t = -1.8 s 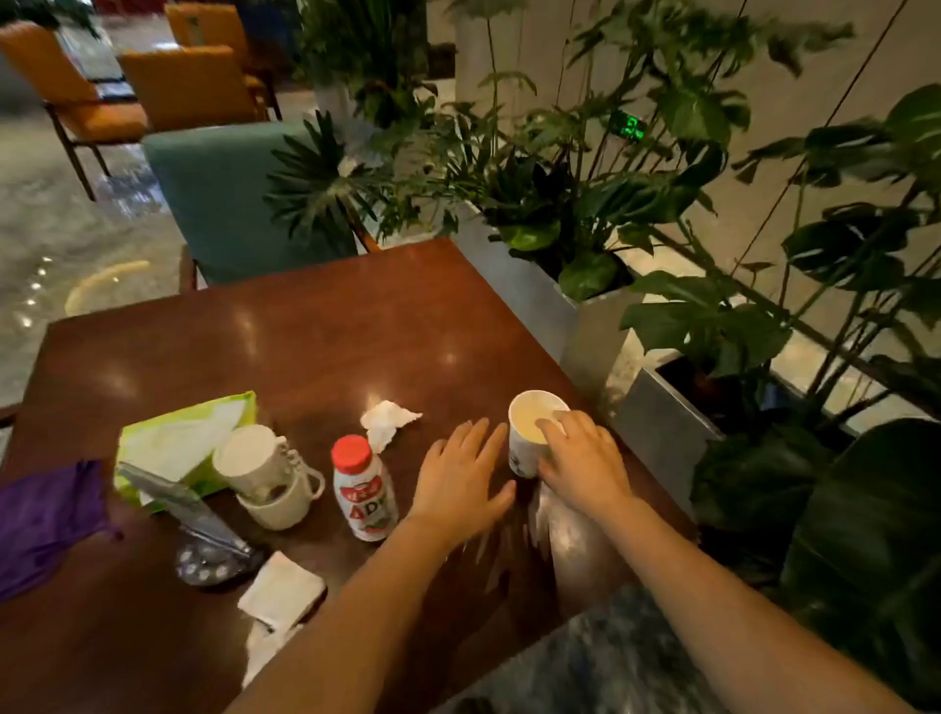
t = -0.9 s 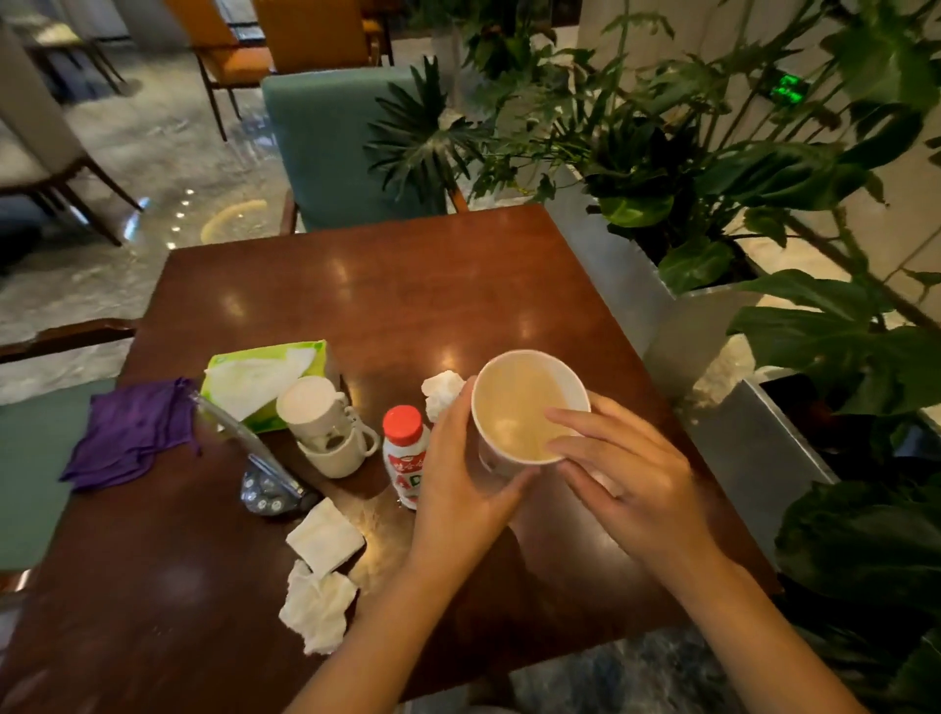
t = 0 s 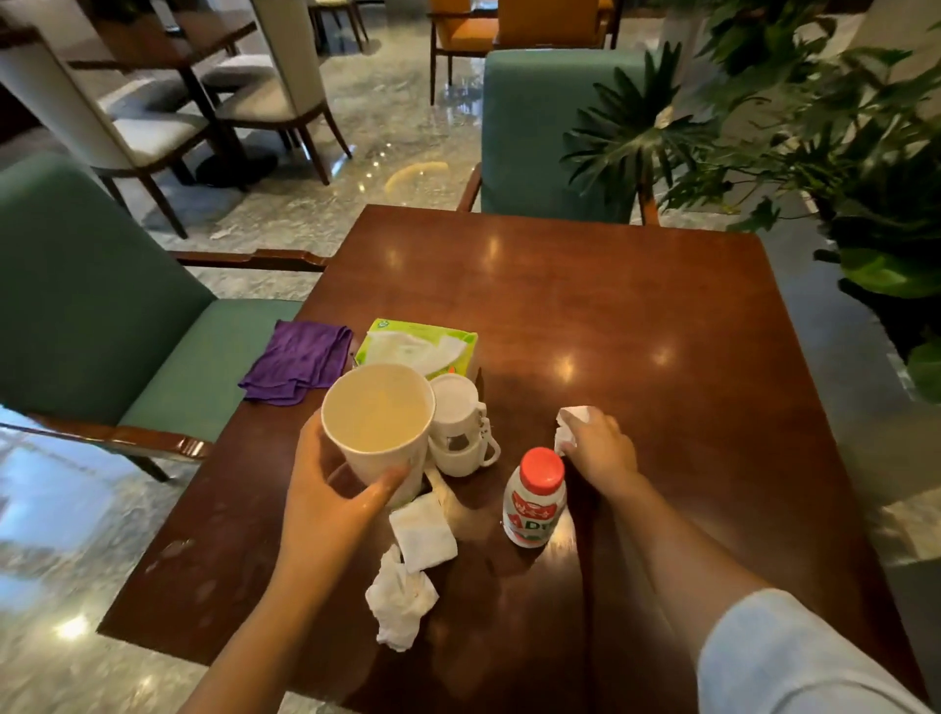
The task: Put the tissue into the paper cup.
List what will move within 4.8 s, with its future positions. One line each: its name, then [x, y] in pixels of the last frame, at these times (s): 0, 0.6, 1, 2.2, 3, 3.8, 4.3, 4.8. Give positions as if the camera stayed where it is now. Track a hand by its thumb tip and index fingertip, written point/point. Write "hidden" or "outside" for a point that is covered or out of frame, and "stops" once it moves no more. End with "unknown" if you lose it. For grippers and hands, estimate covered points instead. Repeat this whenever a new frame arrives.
white paper cup: [379, 427] [419, 459] [383, 479] [280, 559] [289, 555] [285, 560] [300, 542] [335, 547]
crumpled white tissue: [569, 425] [567, 388] [395, 464] [283, 568] hidden hidden hidden hidden
crumpled white tissue: [398, 599] [398, 599] [398, 599] [381, 586] [276, 552] [273, 559] hidden hidden
folded white tissue: [422, 531] [422, 531] [422, 531] [422, 531] [422, 531] [392, 534] [298, 530] [330, 536]
left hand: [410, 472]/[347, 393] [439, 507]/[391, 423] [426, 524]/[378, 434] [305, 598]/[251, 527] [314, 594]/[261, 519] [309, 602]/[256, 528] [331, 585]/[286, 502] [351, 598]/[318, 512]
right hand: [566, 439]/[565, 410] [576, 394]/[572, 377] [408, 488]/[406, 463] [387, 575]/[378, 553] [365, 545]/[373, 508] [410, 536]/[399, 511] [308, 543]/[305, 529] [293, 616]/[311, 568]

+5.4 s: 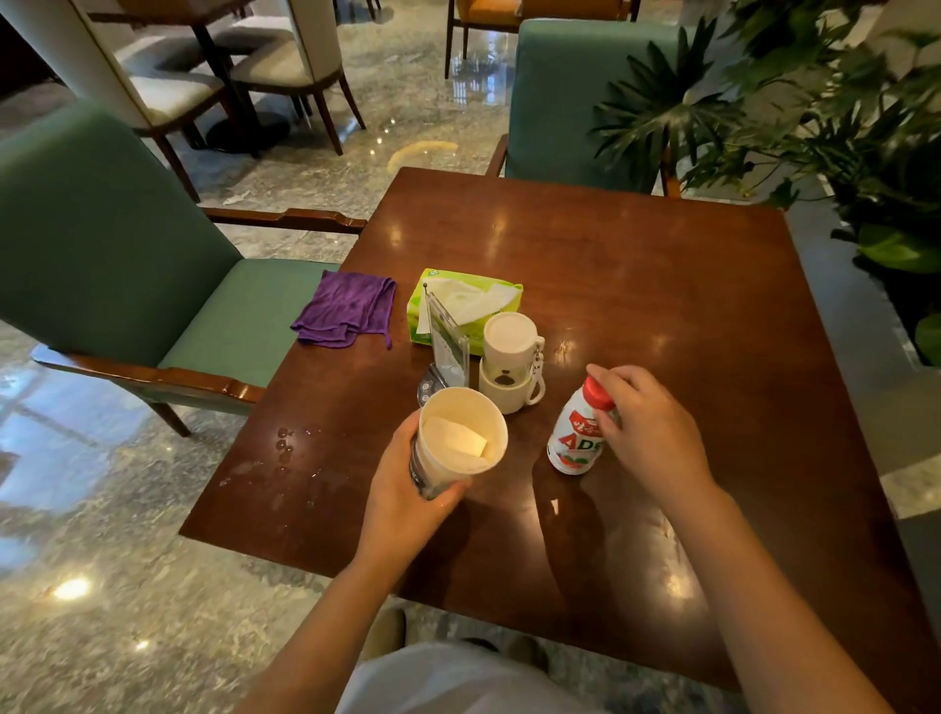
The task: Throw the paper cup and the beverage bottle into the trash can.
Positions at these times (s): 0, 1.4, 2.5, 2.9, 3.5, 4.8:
white paper cup: [457, 440] [49, 417] [250, 481] [288, 492] stops
folded white tissue: [456, 440] [11, 416] [239, 477] [280, 490] [242, 469] hidden
red-capped beverage bottle: [581, 428] [89, 409] [266, 497] [299, 511] [281, 517] [281, 517]
left hand: [474, 481]/[435, 405] [36, 446]/outside [236, 493]/[240, 462] [274, 505]/[276, 475] [233, 484]/[242, 475] [100, 394]/[117, 375]
right hand: [598, 417]/[595, 367] [73, 408]/[59, 361] [249, 492]/[256, 484] [283, 506]/[292, 497] [249, 481]/[263, 469] [139, 413]/[173, 399]

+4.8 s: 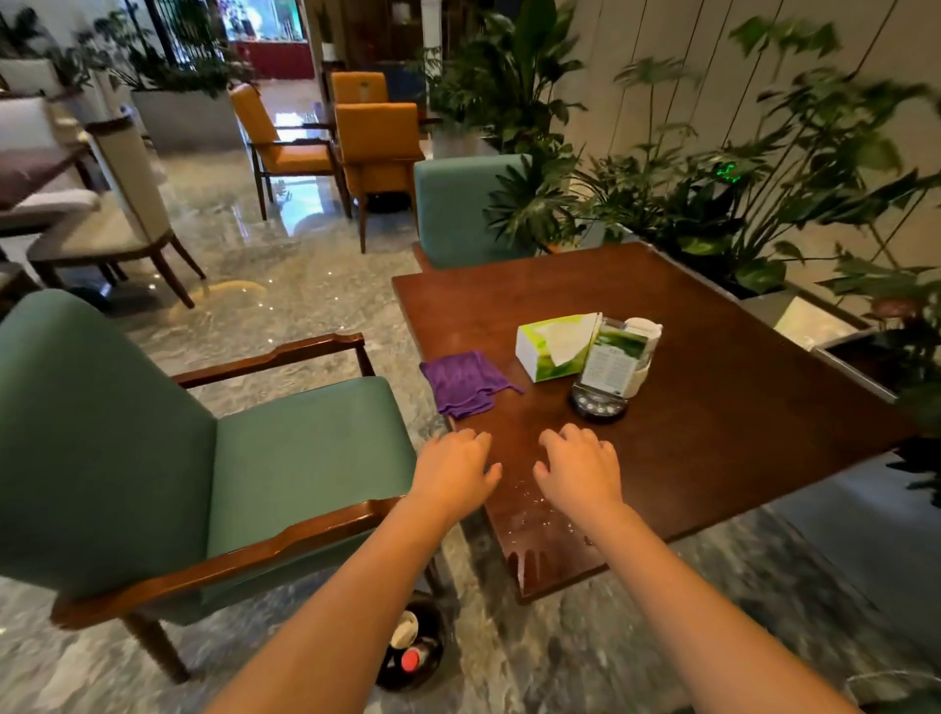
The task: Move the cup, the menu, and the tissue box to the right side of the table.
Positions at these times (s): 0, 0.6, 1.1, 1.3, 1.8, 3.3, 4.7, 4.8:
white lidded tumbler cup: [640, 353] [640, 353] [640, 353] [640, 353] [641, 350] [739, 321] stops
acrylic menu stand: [607, 369] [607, 369] [607, 369] [607, 369] [607, 369] [607, 369] [694, 268] [700, 271]
left hand: [500, 456]/[482, 446] [625, 411]/[608, 400] [674, 429]/[650, 403] [694, 428]/[665, 408] [706, 429]/[667, 407] [706, 432]/[667, 407] [710, 432]/[666, 415] [710, 432]/[666, 416]
right hand: [537, 454]/[542, 438] [665, 399]/[663, 387] [669, 361]/[665, 323] [651, 354]/[635, 312] [644, 348]/[622, 324] [697, 312]/[689, 296] [724, 242]/[712, 235] [727, 243]/[714, 237]

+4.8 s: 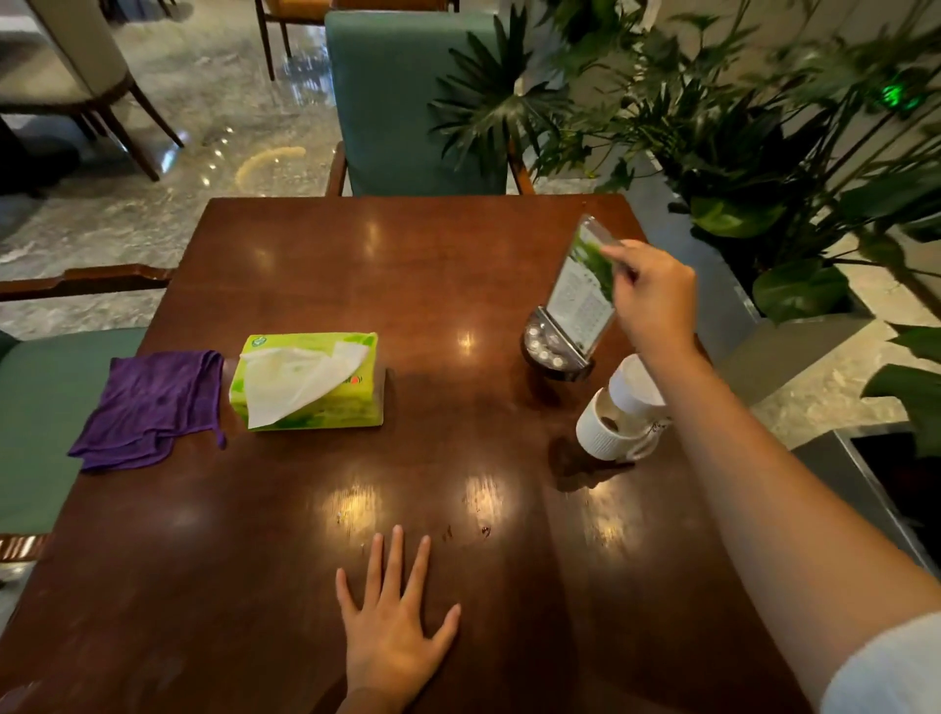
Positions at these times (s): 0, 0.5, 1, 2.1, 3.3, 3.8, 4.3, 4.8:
acrylic menu stand: [573, 305] [615, 322] [616, 330] stops
green tissue box: [307, 381] [307, 381] [307, 381] [314, 390] [713, 515] [707, 500] [689, 507] [689, 507]
left hand: [458, 609]/[424, 544] [459, 602]/[423, 541] [460, 605]/[426, 540] [457, 606]/[422, 537] [459, 604]/[422, 533] [457, 602]/[423, 532] [431, 575]/[410, 548] [235, 516]/[225, 499]
right hand: [622, 266]/[604, 246] [645, 301]/[635, 277] [579, 317]/[590, 288] [348, 425]/[314, 349] [702, 568]/[745, 497] [692, 563]/[761, 491] [488, 583]/[486, 536] [282, 498]/[286, 473]

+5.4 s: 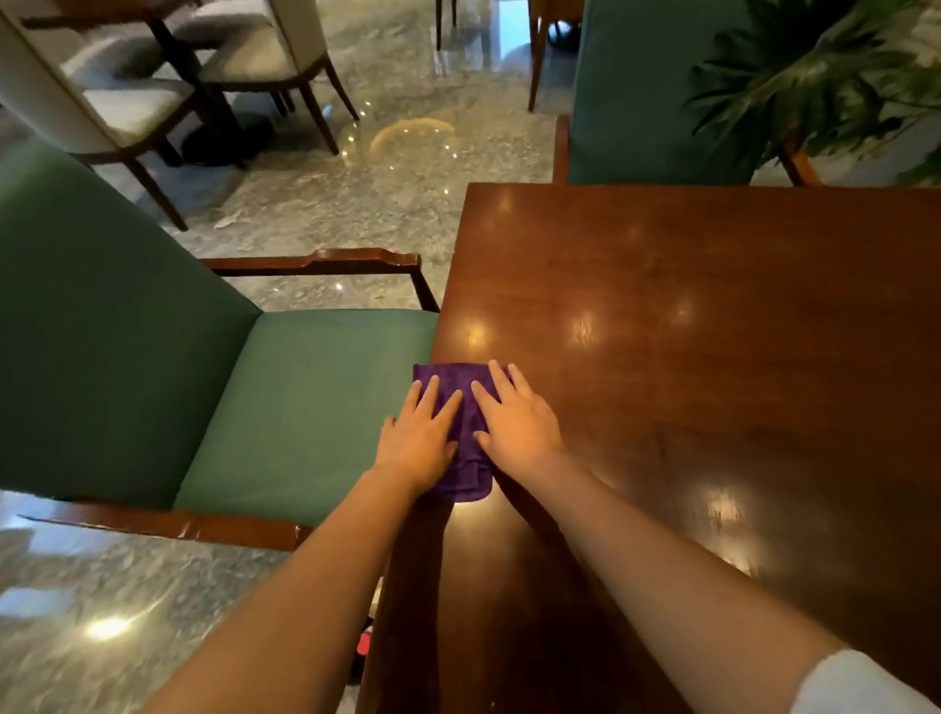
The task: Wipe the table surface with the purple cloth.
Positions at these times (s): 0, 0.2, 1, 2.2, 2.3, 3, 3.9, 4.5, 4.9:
purple cloth: [462, 427] [466, 425] [860, 590] outside outside outside outside outside outside
left hand: [454, 435]/[454, 384] [455, 438]/[452, 395] [851, 599]/[859, 564] [511, 553]/[502, 491] [504, 551]/[500, 491] [494, 550]/[511, 492] stops
right hand: [474, 424]/[476, 372] [473, 426]/[475, 385] [907, 616]/[889, 572] [925, 657]/outside [882, 655]/[908, 603] outside outside/[679, 705] outside outside

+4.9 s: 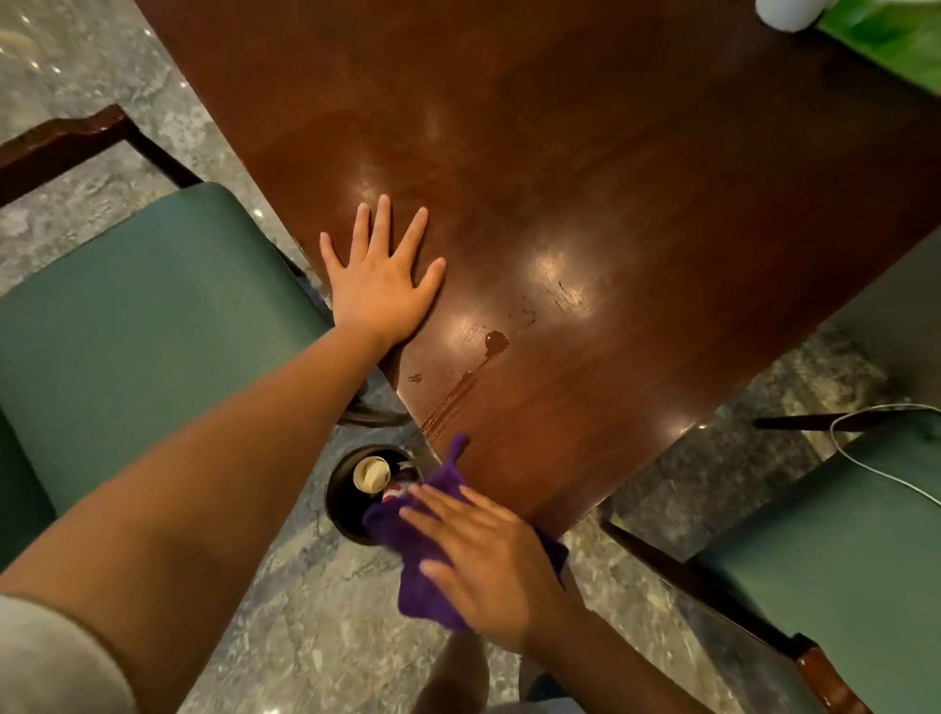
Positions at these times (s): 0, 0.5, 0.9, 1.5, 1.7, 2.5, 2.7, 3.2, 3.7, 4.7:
purple cloth: [448, 545] [621, 258] [454, 366] [566, 335] [531, 242] [413, 369] [406, 366] [436, 421] [427, 371] [317, 101]
left hand: [442, 256]/[421, 207] [433, 261]/[426, 206] [422, 253]/[425, 208] [357, 198]/[361, 159] [343, 220]/[342, 178] [385, 293]/[348, 229] [431, 386]/[400, 337] [458, 463]/[432, 410] [412, 401]/[402, 336] [318, 117]/[292, 86]
right hand: [428, 536]/[398, 511] [603, 248]/[616, 214] [404, 381]/[418, 320] [538, 309]/[569, 280] [491, 224]/[524, 190] [428, 360]/[406, 304] [454, 411]/[433, 355] [471, 458]/[454, 423] [445, 393]/[434, 365] [344, 98]/[326, 96]

